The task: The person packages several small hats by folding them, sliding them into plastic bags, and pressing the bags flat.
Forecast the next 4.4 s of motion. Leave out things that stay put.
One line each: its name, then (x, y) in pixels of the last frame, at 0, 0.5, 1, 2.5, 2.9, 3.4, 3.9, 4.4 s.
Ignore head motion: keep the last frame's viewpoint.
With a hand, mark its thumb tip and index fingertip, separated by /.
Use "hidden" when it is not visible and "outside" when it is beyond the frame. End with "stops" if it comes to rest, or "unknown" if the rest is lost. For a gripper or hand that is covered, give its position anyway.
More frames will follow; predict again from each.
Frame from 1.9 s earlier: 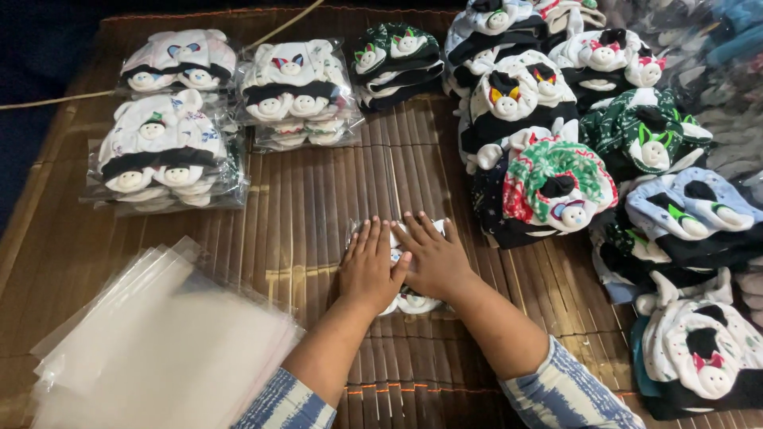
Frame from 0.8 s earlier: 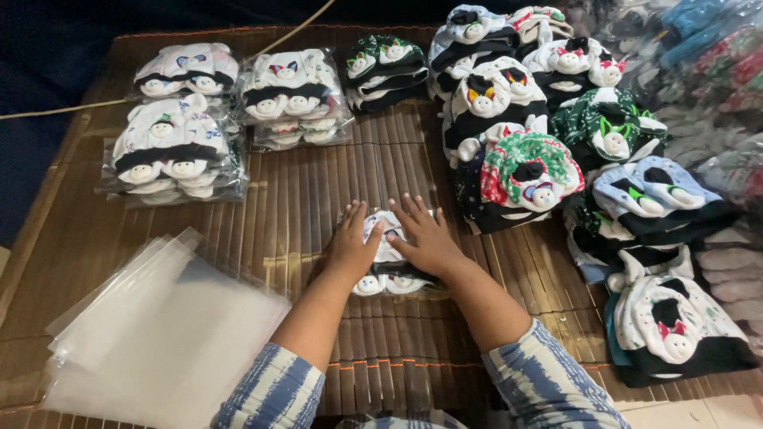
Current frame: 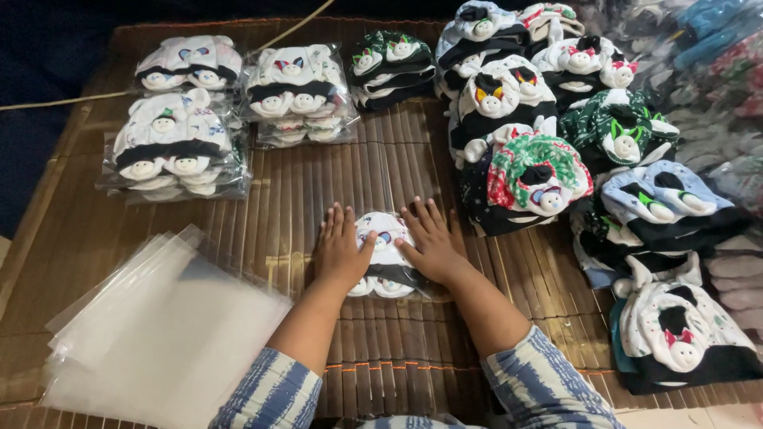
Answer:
bagged white hat set with black brim: (383, 254) (386, 258) (388, 255) (378, 244) (335, 201) (318, 179) (324, 178) (318, 177)
left hand: (375, 234)/(348, 210) (385, 252)/(369, 221) (382, 246)/(367, 217) (357, 258)/(361, 262) (306, 210)/(310, 213) (295, 192)/(292, 204) (340, 185)/(293, 149) (356, 166)/(319, 130)
right hand: (398, 242)/(405, 213) (389, 269)/(384, 234) (392, 266)/(392, 228) (399, 291)/(387, 263) (397, 293)/(395, 257) (397, 298)/(395, 257) (393, 298)/(397, 253) (390, 299)/(390, 256)

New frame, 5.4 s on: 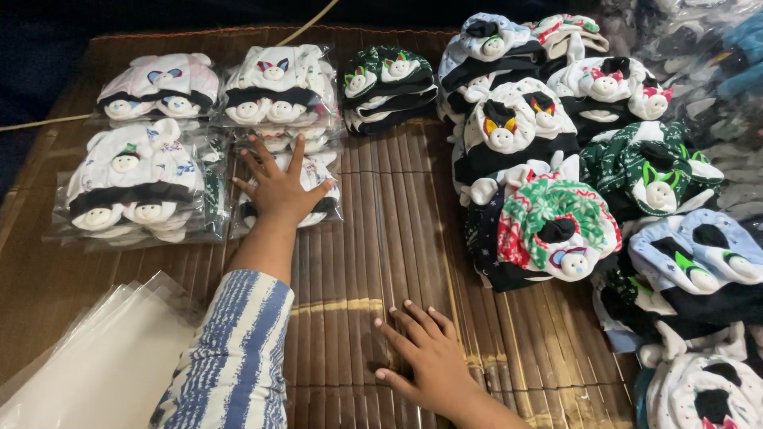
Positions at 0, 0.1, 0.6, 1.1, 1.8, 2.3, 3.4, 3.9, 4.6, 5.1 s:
green and white patterned hat: (387, 80) (387, 80) (387, 80) (387, 80) (387, 80) (387, 80) (393, 84) (392, 63) (402, 40) (347, 225)
left hand: (333, 179)/(300, 136) (334, 180)/(301, 136) (329, 190)/(303, 160) (329, 210)/(307, 173) (303, 321)/(277, 285) (307, 319)/(281, 284) (320, 317)/(286, 281) (317, 315)/(280, 281) (312, 318)/(286, 281) (304, 319)/(280, 288)
right hand: (377, 370)/(379, 319) (378, 370)/(380, 319) (379, 376)/(381, 325) (384, 380)/(386, 329) (382, 377)/(385, 330) (390, 332)/(393, 303) (405, 89)/(394, 75) (413, 44)/(404, 32) (428, 10)/outside (372, 223)/(366, 196)

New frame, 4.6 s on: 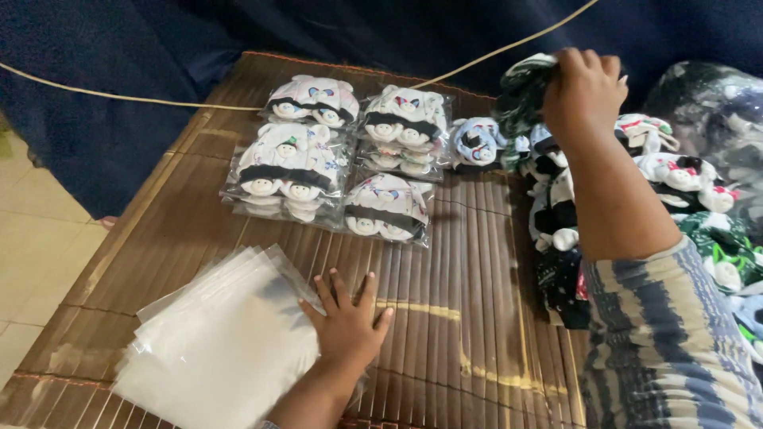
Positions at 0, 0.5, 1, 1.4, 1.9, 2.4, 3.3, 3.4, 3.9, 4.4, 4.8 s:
green and white patterned hat: (531, 95) (462, 230) (436, 335) (446, 345) (446, 345) (446, 345) (452, 337) (452, 335) (458, 338) (467, 337) (473, 339)
green baby bootie with bunny face: hidden hidden (460, 345) (471, 359) (463, 350) (500, 342) (505, 332) (507, 331) (544, 341) (457, 365) (480, 360)
green baby bootie with bunny face: hidden hidden (419, 355) (419, 355) (423, 351) (396, 302) (366, 314) stops
left hand: (388, 312)/(369, 274) (384, 310)/(364, 278) (366, 287)/(345, 265) (332, 278)/(341, 259) (425, 360)/(432, 305) (375, 311)/(385, 282) (422, 340)/(440, 321) (421, 336)/(439, 320) (432, 321)/(446, 306) (435, 316)/(450, 300) (449, 341)/(468, 329)
right hand: (562, 77)/(559, 57) (481, 234)/(481, 210) (434, 385)/(429, 344) outside/(337, 389) (451, 376)/(449, 325) (502, 341)/(494, 326) (502, 363)/(496, 330) (502, 363)/(495, 330) (552, 354)/(547, 329) (442, 396)/(435, 359) (461, 375)/(457, 348)

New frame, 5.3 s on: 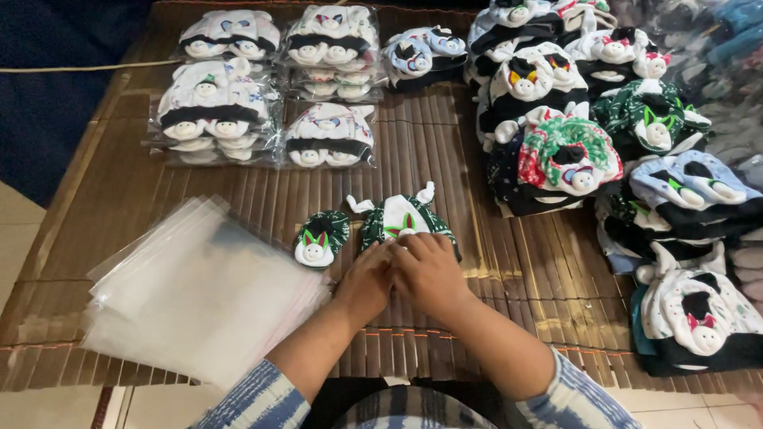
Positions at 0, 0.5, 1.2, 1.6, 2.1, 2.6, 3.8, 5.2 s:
green baby bootie with bunny face: (321, 240) (321, 237) (423, 253) (390, 263) (383, 271) (382, 282) stops
left hand: (394, 269)/(404, 254) (419, 273)/(423, 256) (385, 254)/(386, 245) (374, 238)/(377, 229) (367, 255)/(378, 245) (359, 273)/(355, 247) (364, 284)/(365, 257) (423, 287)/(429, 248)
right hand: (392, 268)/(387, 245) (321, 256)/(314, 234) (428, 270)/(424, 237) (394, 282)/(374, 260) (384, 286)/(374, 271) (435, 264)/(437, 246) (451, 272)/(447, 262) (433, 203)/(424, 196)

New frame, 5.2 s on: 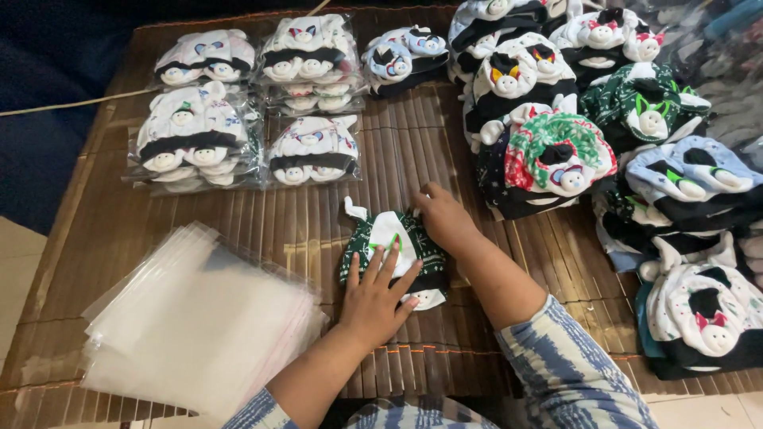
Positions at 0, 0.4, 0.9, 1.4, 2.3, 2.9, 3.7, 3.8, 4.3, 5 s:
green and white patterned hat: (392, 250) (392, 249) (387, 249) (394, 254) (394, 248) (392, 250) (386, 252) (383, 250) (387, 250) (466, 253)
clear plastic bag: hidden hidden hidden hidden hidden hidden hidden hidden (207, 329) (346, 267)
left hand: (419, 300)/(422, 260) (416, 298)/(418, 262) (414, 297)/(408, 274) (384, 254)/(381, 225) (391, 262)/(381, 228) (363, 260)/(330, 261) (380, 263)/(379, 256) (369, 264)/(378, 256) (295, 351)/(277, 330) (382, 260)/(378, 267)
right hand: (426, 208)/(416, 202) (419, 210)/(406, 197) (381, 244)/(368, 233) (399, 254)/(388, 231) (400, 263)/(393, 236) (420, 259)/(454, 257) (379, 287)/(385, 247) (376, 290)/(375, 251) (401, 280)/(391, 248) (484, 266)/(482, 233)

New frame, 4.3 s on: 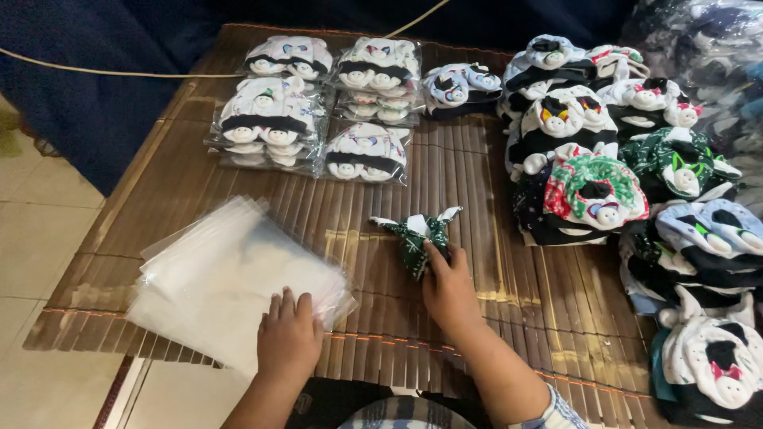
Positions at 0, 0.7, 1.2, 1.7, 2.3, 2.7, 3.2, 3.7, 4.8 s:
green and white patterned hat: (423, 244) (494, 262) (517, 270) (514, 273) (513, 271) (512, 270) (515, 272) (510, 277) (470, 271)
clear plastic bag: (244, 284) (388, 249) (395, 242) (369, 177) (404, 203) (399, 195) stops
left hand: (317, 323)/(305, 300) (421, 250)/(416, 255) (444, 299)/(443, 298) (376, 139)/(374, 139) (419, 248)/(411, 250) (393, 254)/(407, 246) (408, 247)/(410, 245) (396, 250)/(405, 236) (440, 277)/(435, 247)
right hand: (430, 274)/(428, 242) (508, 277)/(512, 246) (528, 288)/(530, 257) (526, 294)/(528, 261) (526, 295)/(527, 261) (527, 297)/(527, 263) (528, 304)/(526, 266) (531, 317)/(521, 278) (490, 290)/(493, 259)

